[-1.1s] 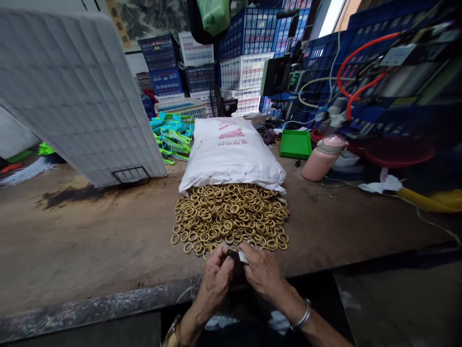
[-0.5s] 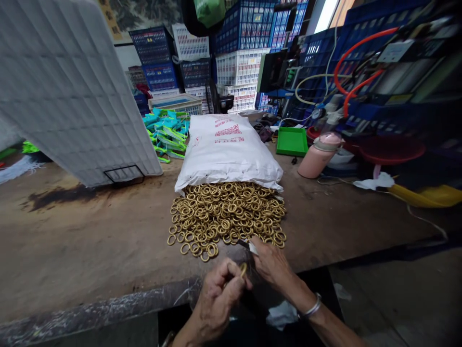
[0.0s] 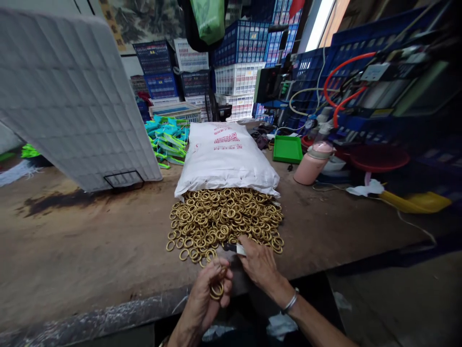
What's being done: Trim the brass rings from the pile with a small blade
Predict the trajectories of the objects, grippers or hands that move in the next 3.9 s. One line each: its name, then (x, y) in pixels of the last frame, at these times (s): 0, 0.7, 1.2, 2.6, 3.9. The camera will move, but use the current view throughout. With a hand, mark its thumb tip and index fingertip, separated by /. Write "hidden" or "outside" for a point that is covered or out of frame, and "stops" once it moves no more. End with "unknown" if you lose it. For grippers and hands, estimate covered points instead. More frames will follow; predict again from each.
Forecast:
small blade with white handle: (237, 249) (244, 249) (241, 248) (233, 268) (240, 257)
brass ring: hidden (229, 248) (228, 260) (224, 276) (226, 268)
left hand: (222, 264)/(227, 263) (225, 254)/(224, 247) (229, 259)/(227, 266) (227, 276)/(226, 289) (224, 266)/(223, 275)
right hand: (245, 253)/(238, 243) (233, 246)/(236, 257) (229, 249)/(232, 262) (247, 275)/(238, 267) (227, 259)/(232, 268)

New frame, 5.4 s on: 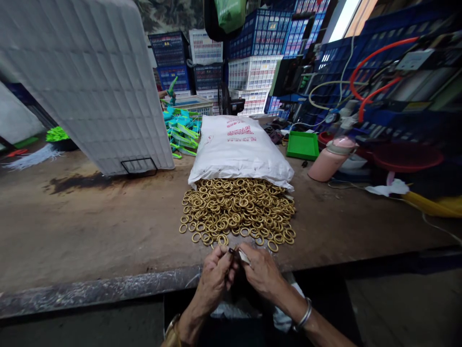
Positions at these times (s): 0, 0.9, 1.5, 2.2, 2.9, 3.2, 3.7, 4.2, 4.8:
small blade with white handle: (240, 254) (284, 246) (264, 248) (254, 248) (250, 256) (244, 261) (265, 237) (255, 244) (247, 248)
brass ring: hidden (273, 245) (258, 252) (241, 256) (238, 254) (235, 259) (235, 265) hidden hidden
left hand: (233, 251)/(233, 259) (235, 256)/(238, 259) (243, 258)/(242, 256) (240, 257)/(244, 265) (236, 253)/(237, 263) (238, 254)/(236, 265) (233, 254)/(240, 267) (231, 253)/(230, 257) (232, 251)/(234, 260)
right hand: (245, 259)/(238, 260) (278, 246)/(281, 246) (262, 249)/(260, 251) (244, 248)/(247, 264) (248, 256)/(249, 265) (253, 270)/(243, 266) (268, 239)/(267, 239) (261, 246)/(255, 243) (238, 247)/(241, 260)

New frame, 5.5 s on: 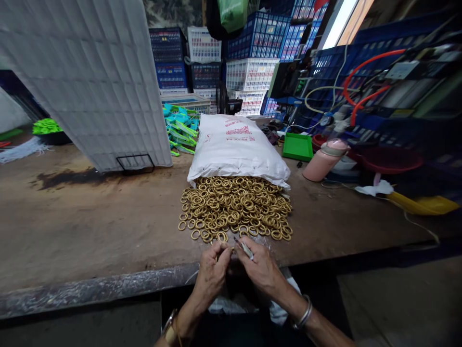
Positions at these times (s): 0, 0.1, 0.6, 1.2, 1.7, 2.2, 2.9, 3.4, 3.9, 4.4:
small blade with white handle: (245, 249) (245, 248) (248, 245) (241, 255) (241, 256) (247, 235) (239, 251) (244, 243) (249, 244) (243, 250)
left hand: (232, 248)/(234, 257) (233, 248)/(234, 253) (234, 251)/(236, 261) (230, 247)/(232, 257) (234, 253)/(232, 265) (229, 249)/(231, 255) (232, 245)/(233, 253) (235, 251)/(238, 259) (233, 250)/(233, 261) (239, 258)/(237, 271)
right hand: (236, 247)/(239, 256) (236, 246)/(239, 255) (237, 243)/(238, 254) (248, 260)/(237, 260) (251, 263)/(242, 259) (251, 237)/(250, 234) (247, 257)/(237, 249) (233, 244)/(237, 256) (241, 244)/(243, 256) (252, 258)/(245, 253)

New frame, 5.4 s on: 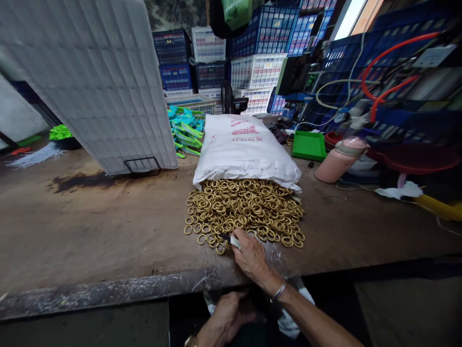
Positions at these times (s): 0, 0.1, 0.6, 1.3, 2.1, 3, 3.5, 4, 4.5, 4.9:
small blade with white handle: (232, 240) (237, 242) (257, 260) (262, 256) (253, 265) (229, 244) (246, 241) (253, 248) stops
brass ring: hidden hidden (244, 260) (251, 263) (249, 265) (229, 271) hidden hidden hidden hidden
brass ring: hidden hidden hidden hidden hidden hidden (237, 247) (243, 258) stops
left hand: (252, 289)/(255, 289) (258, 298)/(262, 306) (248, 261)/(249, 269) (255, 262)/(252, 277) (251, 260)/(249, 270) (227, 268)/(230, 264) (231, 255)/(230, 249) (245, 267)/(248, 257) (245, 261)/(243, 267) (241, 258)/(243, 274)
right hand: (237, 243)/(233, 241) (242, 245)/(236, 242) (249, 260)/(248, 264) (252, 257)/(253, 264) (264, 273)/(254, 270) (237, 250)/(234, 242) (244, 244)/(244, 249) (242, 258)/(245, 264) (243, 249)/(245, 264) (243, 250)/(246, 263)

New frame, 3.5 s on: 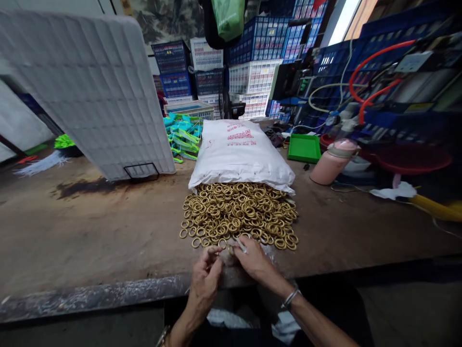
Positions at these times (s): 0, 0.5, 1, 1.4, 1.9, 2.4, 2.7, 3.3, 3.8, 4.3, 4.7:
small blade with white handle: (240, 244) (245, 251) (244, 251) (244, 252) (236, 263) (224, 244) (222, 240) (240, 248) (237, 250) (239, 254) (230, 261)
bunch of brass rings: hidden hidden hidden hidden hidden (205, 297) (205, 285) hidden hidden hidden hidden
brass ring: (231, 250) (234, 261) (233, 259) (233, 262) (229, 262) (212, 273) hidden hidden hidden hidden hidden
brass ring: hidden hidden hidden hidden hidden hidden hidden (226, 250) (226, 255) (226, 255) (219, 261)
left hand: (223, 257)/(222, 251) (236, 269)/(239, 259) (236, 263)/(234, 269) (231, 260)/(234, 277) (232, 261)/(232, 271) (212, 268)/(215, 277) (208, 266)/(210, 268) (228, 252)/(229, 258) (229, 258)/(232, 265) (226, 256)/(225, 264) (224, 261)/(223, 270)
right hand: (237, 247)/(237, 252) (234, 260)/(237, 266) (235, 252)/(237, 267) (235, 253)/(238, 265) (246, 272)/(237, 267) (229, 248)/(229, 244) (229, 246)/(228, 240) (230, 249)/(230, 255) (228, 249)/(231, 258) (236, 254)/(235, 264) (241, 266)/(233, 260)

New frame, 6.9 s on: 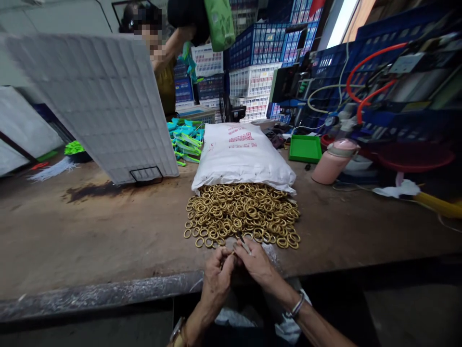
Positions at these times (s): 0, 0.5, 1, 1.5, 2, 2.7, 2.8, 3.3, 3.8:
small blade with white handle: (244, 245) (245, 259) (243, 250) (237, 231) (252, 232) (250, 254) (250, 254) (248, 249) (248, 250)
bunch of brass rings: hidden hidden hidden (219, 283) (222, 267) (226, 275) (226, 277) (228, 278) (230, 278)
brass ring: (233, 252) (237, 258) (235, 262) hidden hidden hidden hidden hidden hidden
left hand: (236, 254)/(237, 260) (236, 256)/(235, 265) (237, 260)/(237, 269) (224, 258)/(228, 260) (225, 249)/(226, 250) (234, 252)/(235, 259) (235, 253)/(235, 261) (242, 256)/(242, 265) (237, 256)/(239, 265)
right hand: (235, 244)/(237, 253) (248, 263)/(244, 266) (255, 260)/(245, 252) (248, 238)/(238, 226) (242, 232)/(241, 238) (240, 255)/(239, 261) (241, 256)/(239, 261) (240, 247)/(240, 257) (240, 248)/(241, 260)

